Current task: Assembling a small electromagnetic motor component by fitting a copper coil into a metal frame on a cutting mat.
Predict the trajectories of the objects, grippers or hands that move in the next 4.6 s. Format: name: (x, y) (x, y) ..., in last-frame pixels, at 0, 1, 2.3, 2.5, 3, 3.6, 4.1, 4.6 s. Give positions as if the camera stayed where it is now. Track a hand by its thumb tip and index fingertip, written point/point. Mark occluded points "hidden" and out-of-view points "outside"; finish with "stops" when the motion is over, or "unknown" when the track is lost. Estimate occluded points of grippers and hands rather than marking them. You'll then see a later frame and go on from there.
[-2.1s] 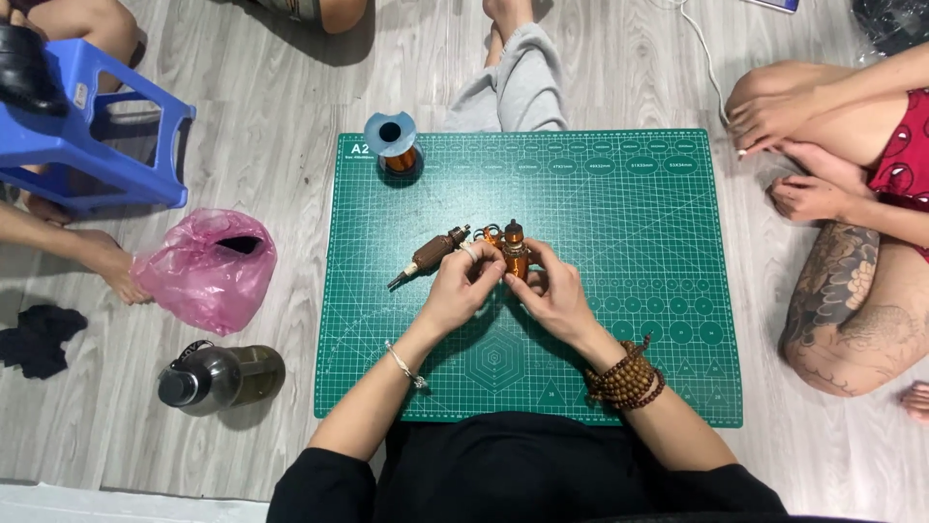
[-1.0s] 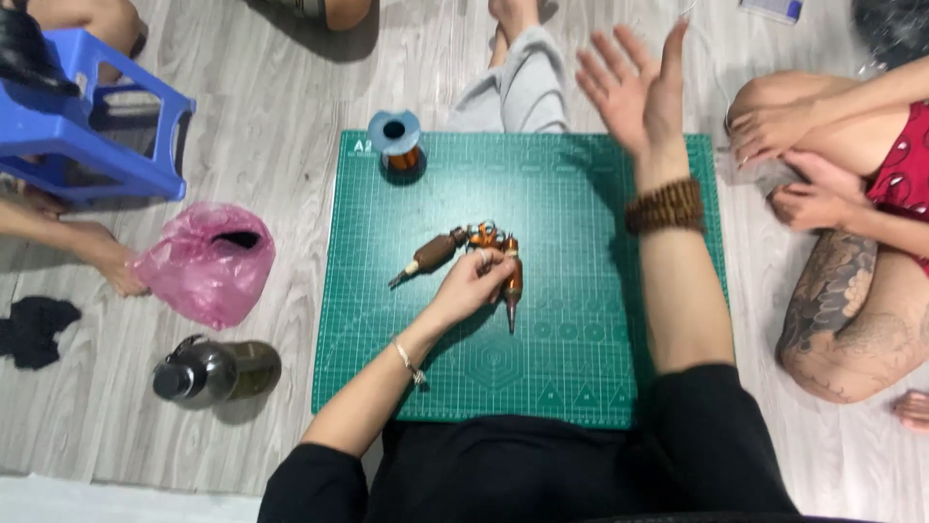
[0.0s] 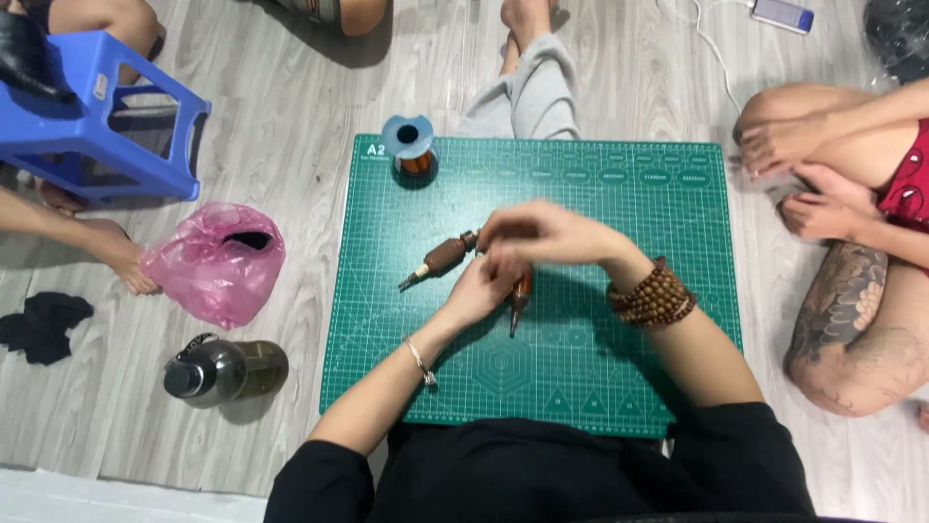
copper-wound coil on a dark shaft: (521, 286) (527, 274) (540, 297) (533, 302) (502, 235) (490, 245) (503, 253) (508, 262)
left hand: (523, 271)/(517, 283) (525, 296)/(522, 287) (537, 314)/(525, 290) (536, 323)/(525, 292) (525, 294)/(489, 191) (508, 262)/(492, 217) (523, 267)/(500, 237) (528, 274)/(503, 244)
right hand: (501, 248)/(478, 242) (546, 274)/(553, 289) (582, 361)/(600, 371) (579, 343)/(601, 360) (580, 327)/(594, 352) (536, 293)/(524, 261) (527, 267)/(525, 261) (525, 278)/(526, 270)

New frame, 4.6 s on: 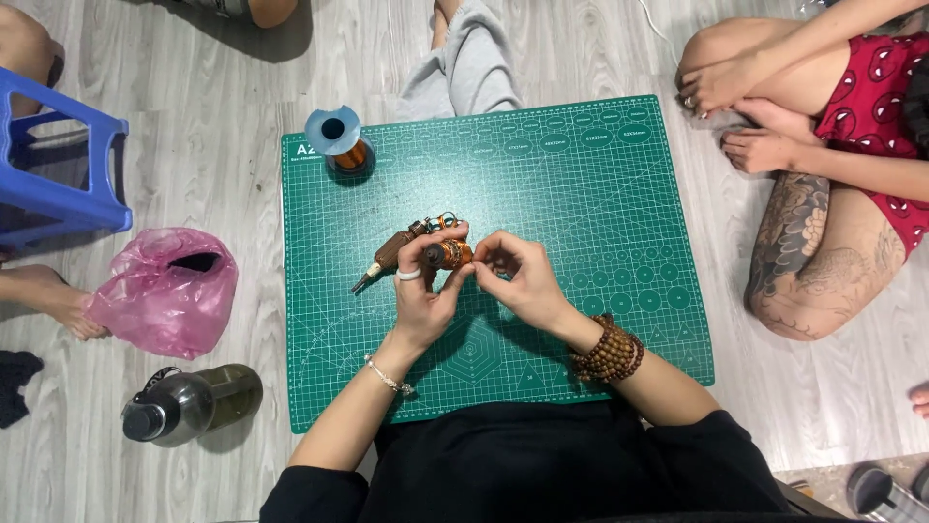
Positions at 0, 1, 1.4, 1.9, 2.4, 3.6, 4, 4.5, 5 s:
copper-wound coil on a dark shaft: (453, 256) (447, 257) (434, 254) (420, 252) (384, 258) (290, 236) (357, 224) (423, 223) (446, 225)
left hand: (475, 265)/(444, 239) (469, 267)/(437, 238) (455, 266)/(423, 235) (436, 265)/(408, 236) (401, 271)/(372, 236) (306, 239)/(257, 216) (381, 236)/(334, 201) (443, 239)/(411, 201) (437, 238)/(435, 201)
right hand: (474, 269)/(474, 261) (489, 254)/(490, 257) (495, 251)/(495, 252) (511, 235)/(514, 236) (524, 227)/(528, 230) (611, 253)/(617, 260) (628, 234)/(624, 229) (464, 257)/(456, 252) (463, 246)/(465, 230)

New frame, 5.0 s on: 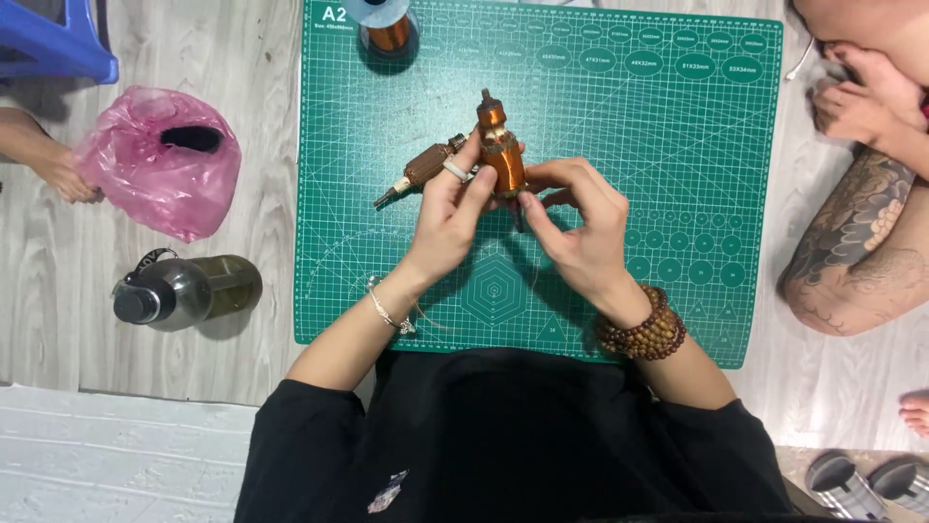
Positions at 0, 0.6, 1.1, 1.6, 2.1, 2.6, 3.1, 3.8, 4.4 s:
copper-wound coil on a dark shaft: (502, 157) (527, 182) (531, 181) (523, 183) (509, 169) (512, 180) (492, 163) (478, 155) (495, 171)
left hand: (487, 171)/(491, 121) (532, 205)/(525, 151) (532, 205)/(529, 155) (524, 201)/(523, 156) (518, 190)/(510, 144) (517, 200)/(513, 152) (498, 180)/(488, 132) (479, 161)/(464, 121) (492, 187)/(494, 147)
right hand: (522, 188)/(527, 168) (543, 189)/(546, 185) (551, 192)/(550, 194) (554, 182)/(544, 198) (548, 194)/(525, 200) (559, 209)/(536, 217) (556, 224)/(525, 213) (571, 249)/(533, 239) (579, 252)/(552, 246)

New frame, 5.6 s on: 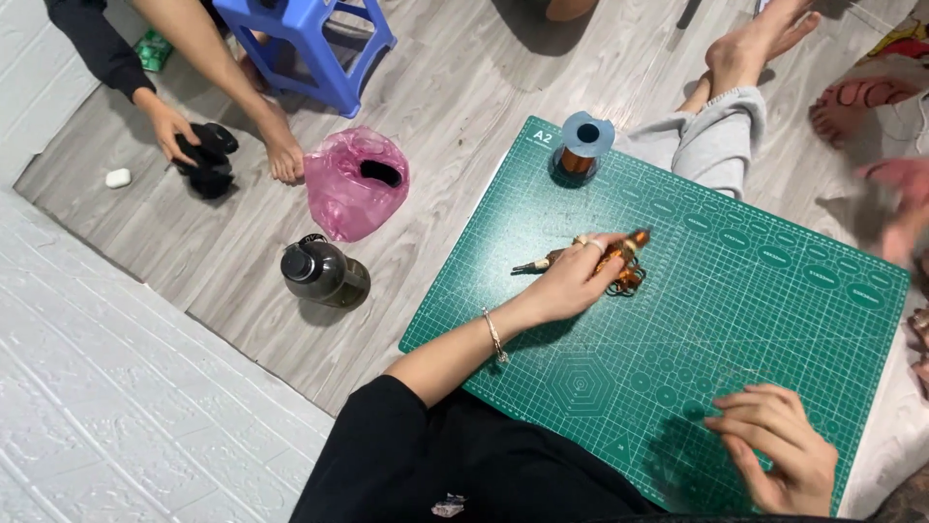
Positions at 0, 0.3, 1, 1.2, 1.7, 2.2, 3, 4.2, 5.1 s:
copper-wound coil on a dark shaft: (618, 259) (613, 254) (636, 254) (633, 255) (633, 261) (633, 270) (614, 238) (565, 210) (565, 205)
left hand: (616, 262)/(625, 237) (616, 280)/(617, 228) (626, 267)/(643, 226) (633, 275)/(642, 224) (636, 276)/(641, 230) (644, 286)/(648, 246) (622, 254)/(622, 206) (575, 229)/(569, 174) (572, 223)/(563, 174)
right hand: (720, 439)/(711, 432) (798, 414)/(775, 406) (633, 289)/(632, 283) (631, 287)/(634, 286) (632, 295)/(633, 293) (646, 303)/(645, 302) (681, 314)/(688, 317) (714, 341)/(726, 337) (736, 364)/(741, 357)

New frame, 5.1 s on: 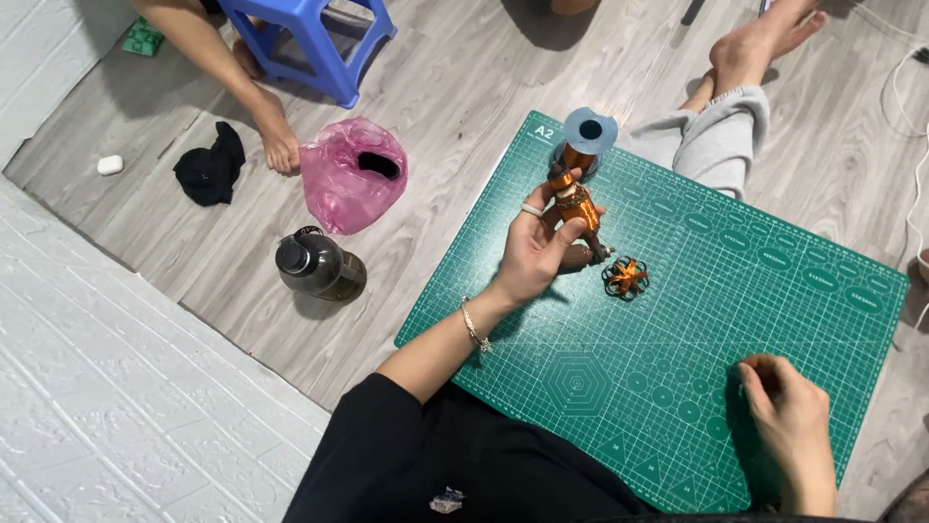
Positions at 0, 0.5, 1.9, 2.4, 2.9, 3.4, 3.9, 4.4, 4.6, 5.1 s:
copper-wound coil on a dark shaft: (578, 209) (579, 211) (547, 185) (572, 183) (624, 254) (629, 266) (633, 265) (645, 277) (638, 279) (648, 296)
left hand: (584, 228)/(577, 177) (586, 230)/(582, 178) (556, 195)/(540, 148) (575, 195)/(567, 146) (626, 270)/(630, 223) (622, 272)/(635, 231) (630, 276)/(644, 234) (644, 296)/(657, 244) (643, 304)/(655, 254) (642, 321)/(664, 268)
right hand: (745, 374)/(750, 367) (750, 382)/(748, 377) (813, 419)/(804, 425) (868, 438)/(867, 425) (690, 326)/(704, 308) (637, 300)/(640, 298) (639, 297)/(641, 298) (662, 297)/(666, 290) (641, 298)/(649, 294) (654, 319)/(662, 310)

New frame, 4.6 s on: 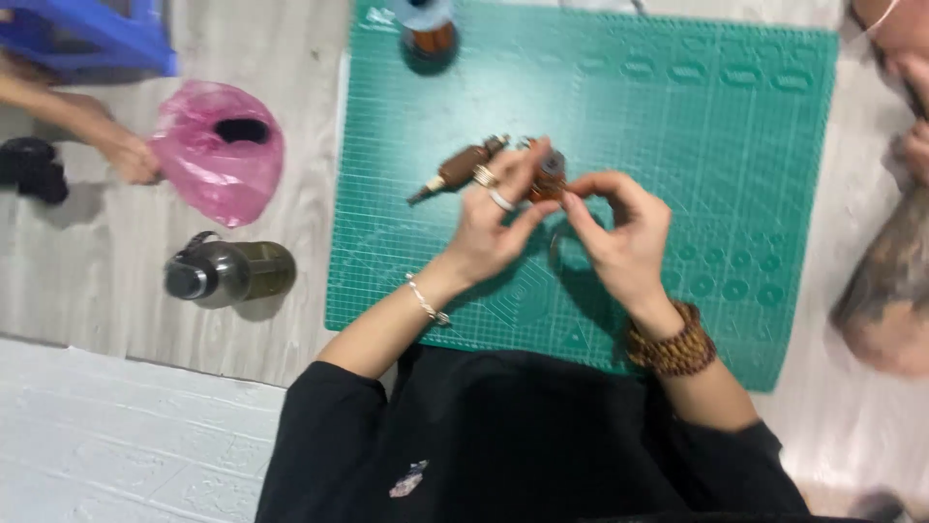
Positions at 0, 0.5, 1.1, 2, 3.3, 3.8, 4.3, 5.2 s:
copper-wound coil on a dark shaft: (547, 177) (566, 191) (563, 191) (560, 192) (554, 186) (556, 183) (563, 191) (537, 162)
left hand: (562, 205)/(551, 145) (568, 224)/(567, 158) (578, 221)/(569, 159) (570, 219)/(568, 161) (565, 212)/(565, 158) (559, 208)/(560, 153) (561, 217)/(565, 159) (541, 184)/(533, 126)
right hand: (560, 197)/(568, 189) (585, 213)/(591, 199) (577, 204)/(586, 191) (576, 202)/(578, 199) (576, 195)/(570, 207) (592, 209)/(588, 225) (594, 215)/(597, 246) (562, 228)/(563, 190)

